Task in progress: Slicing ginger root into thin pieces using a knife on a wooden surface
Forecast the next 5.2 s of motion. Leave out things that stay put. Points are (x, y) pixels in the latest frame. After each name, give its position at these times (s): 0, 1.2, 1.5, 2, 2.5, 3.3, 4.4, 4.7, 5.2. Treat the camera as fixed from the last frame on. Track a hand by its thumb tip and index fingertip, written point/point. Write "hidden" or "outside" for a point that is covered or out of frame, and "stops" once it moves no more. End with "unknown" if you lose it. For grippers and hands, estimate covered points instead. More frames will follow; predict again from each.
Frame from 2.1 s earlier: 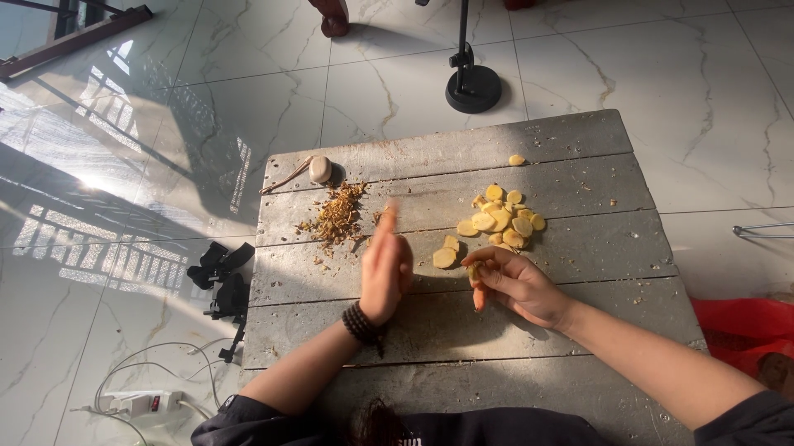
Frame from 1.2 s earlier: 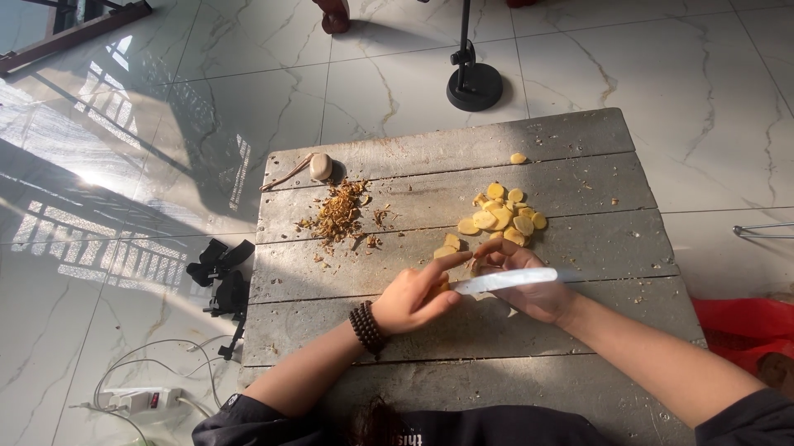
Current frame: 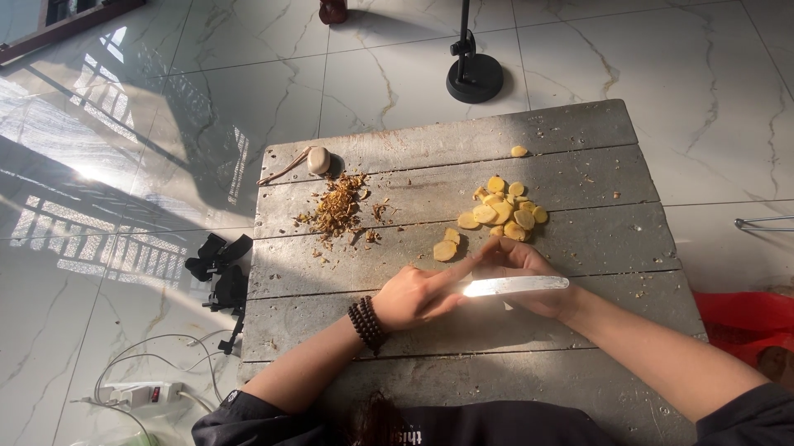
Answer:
right hand: (482, 268)/(480, 257) (483, 277)/(470, 256) (480, 276)/(466, 256) (478, 285)/(462, 254) (478, 284)/(471, 263) (481, 289)/(475, 262) (478, 284)/(472, 265) (480, 282)/(473, 260) (479, 284)/(473, 252)

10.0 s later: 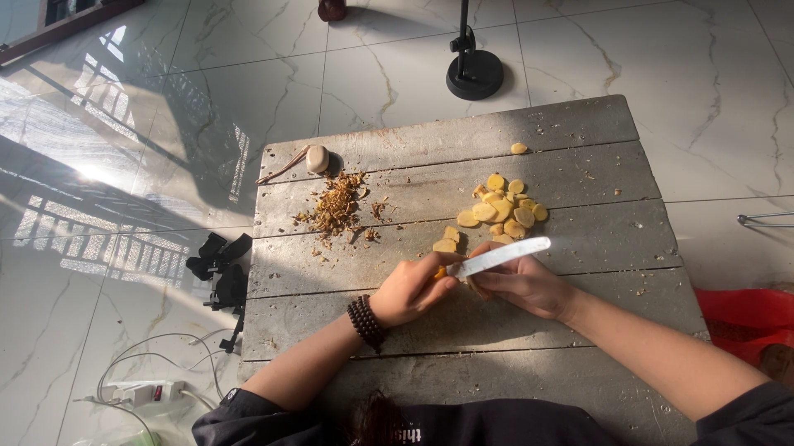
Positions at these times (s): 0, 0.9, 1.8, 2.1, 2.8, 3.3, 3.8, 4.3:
knife with yellow handle: (490, 259) (476, 256) (497, 269) (497, 270) (503, 280) (430, 208) (459, 237) (456, 242)
oval ginger slice: (473, 282) (491, 233) stops
oval ginger slice: (444, 247) (444, 247) (444, 247) (444, 247) (444, 247) (444, 247) (443, 254) (466, 267)
left hand: (453, 280)/(462, 260) (446, 287)/(450, 274) (454, 292)/(452, 274) (451, 293)/(449, 276) (454, 297)/(453, 283) (417, 237)/(411, 221) (432, 263)/(426, 242) (457, 276)/(453, 270)
right hand: (475, 280)/(468, 265) (497, 250)/(487, 249) (474, 289)/(482, 292) (478, 282)/(484, 289) (478, 304)/(493, 294) (478, 297)/(483, 288) (475, 296)/(486, 289) (478, 290)/(466, 264)

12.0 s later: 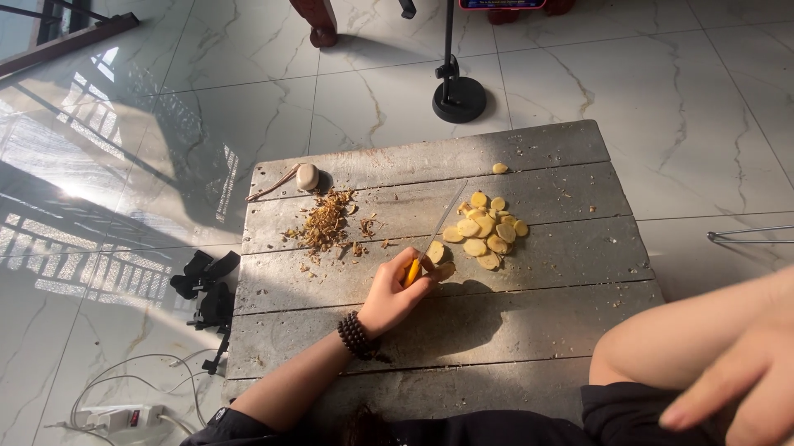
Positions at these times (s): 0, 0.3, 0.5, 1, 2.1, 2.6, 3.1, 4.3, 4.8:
knife with yellow handle: (437, 230) (417, 236) (413, 230) (416, 224) (421, 233) (424, 231) stops
oval ginger slice: (444, 271) (437, 265) (433, 261) (437, 253) stops
left hand: (430, 279)/(427, 271) (427, 273)/(422, 271) (422, 271)/(417, 267) (426, 260)/(423, 258) stops
right hand: (626, 379)/(615, 357) (572, 258)/(531, 228) (473, 187)/(479, 168) (522, 85)/(530, 62) (516, 54)/(532, 46) (523, 50)/(536, 38) (556, 38)/(558, 25) (538, 52)/(534, 39) (501, 124)/(498, 126)

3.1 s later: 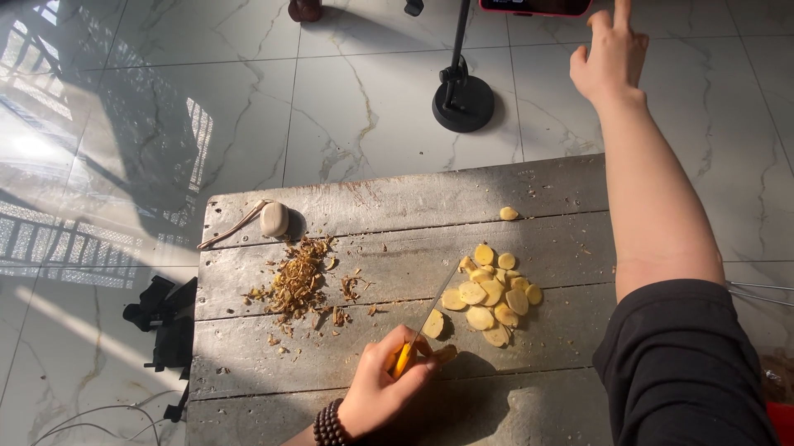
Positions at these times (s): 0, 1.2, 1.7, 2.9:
knife with yellow handle: (427, 317) (436, 316) (431, 319) (383, 316)
oval ginger slice: (444, 353) (450, 356) (448, 354) (424, 359)
left hand: (434, 363)/(419, 361) (437, 364)/(427, 364) (434, 363)/(421, 361) (411, 363)/(406, 357)
right hand: (587, 49)/(591, 32) (563, 64)/(559, 48) (514, 156)/(509, 153) (435, 378)/(430, 345)

